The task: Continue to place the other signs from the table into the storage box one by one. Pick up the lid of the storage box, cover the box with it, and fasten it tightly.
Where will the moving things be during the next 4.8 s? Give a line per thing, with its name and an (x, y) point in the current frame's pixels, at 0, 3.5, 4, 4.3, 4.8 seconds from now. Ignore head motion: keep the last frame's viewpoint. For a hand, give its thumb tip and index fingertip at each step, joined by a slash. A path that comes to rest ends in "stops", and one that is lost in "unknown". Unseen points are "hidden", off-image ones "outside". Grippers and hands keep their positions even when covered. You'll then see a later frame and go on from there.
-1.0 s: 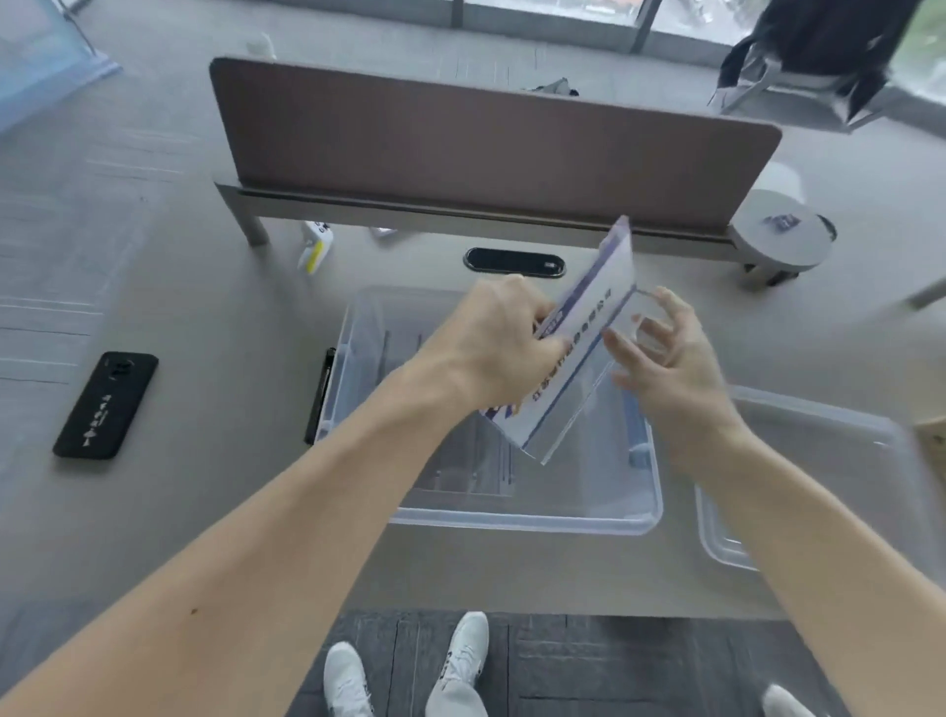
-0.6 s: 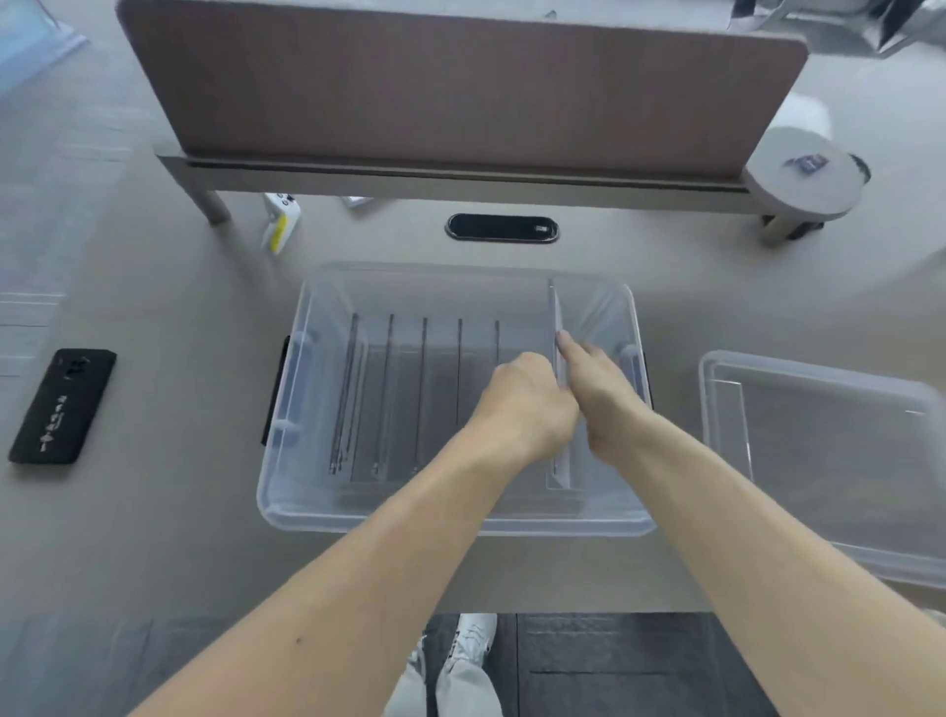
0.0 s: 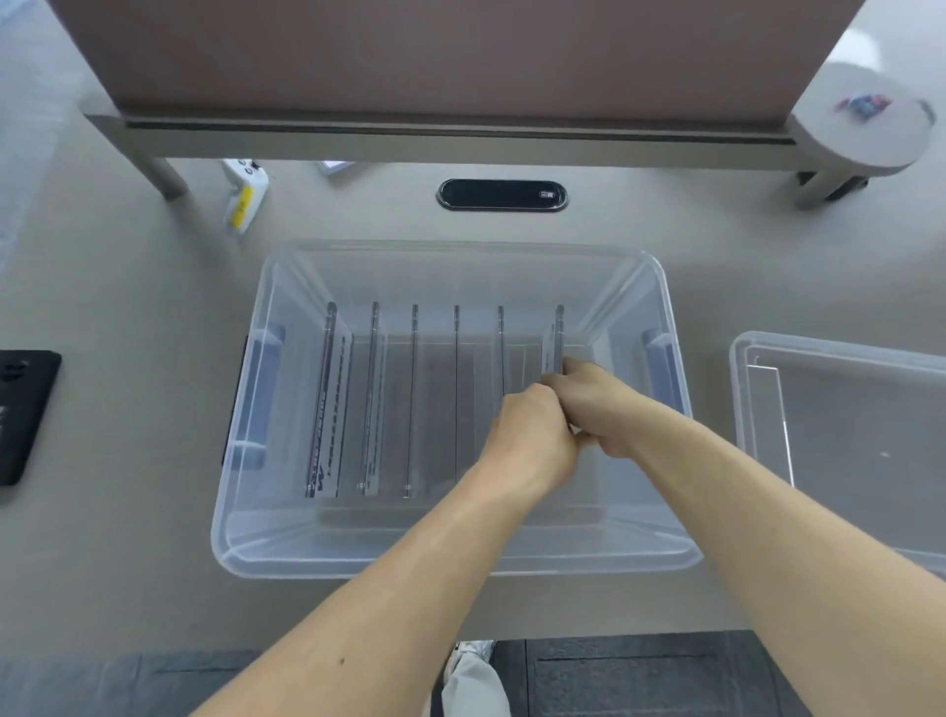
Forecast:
acrylic sign with purple and white card: (557, 381) (560, 412) stops
clear plastic box lid: (857, 451) (854, 438) (899, 299) (565, 192) outside
left hand: (567, 427)/(559, 425) (750, 387)/(715, 354) (683, 237)/(700, 164) (236, 115)/(263, 92) outside
right hand: (547, 388)/(539, 388) (931, 464)/outside outside (799, 198)/(839, 215) outside/(859, 26)

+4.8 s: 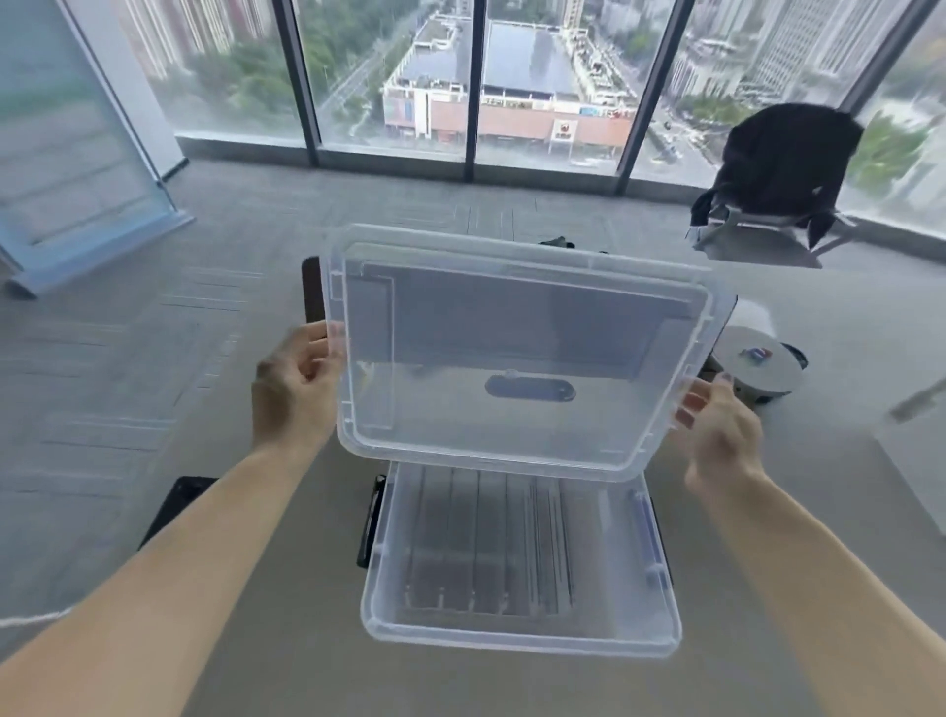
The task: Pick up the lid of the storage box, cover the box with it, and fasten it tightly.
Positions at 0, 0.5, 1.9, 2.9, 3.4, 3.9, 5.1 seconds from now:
clear plastic box lid: (520, 355) (545, 436) (519, 531) (520, 519) stops
left hand: (341, 334)/(348, 331) (355, 412)/(372, 388) (396, 507)/(393, 490) (399, 497)/(394, 514) (395, 495)/(388, 523) (406, 499)/(392, 496) (515, 496)/(496, 446)
right hand: (724, 375)/(676, 384) (725, 457)/(716, 440) (651, 545)/(652, 519) (648, 534)/(654, 549) (652, 535)/(661, 537) (639, 534)/(669, 516) (526, 498)/(546, 455)

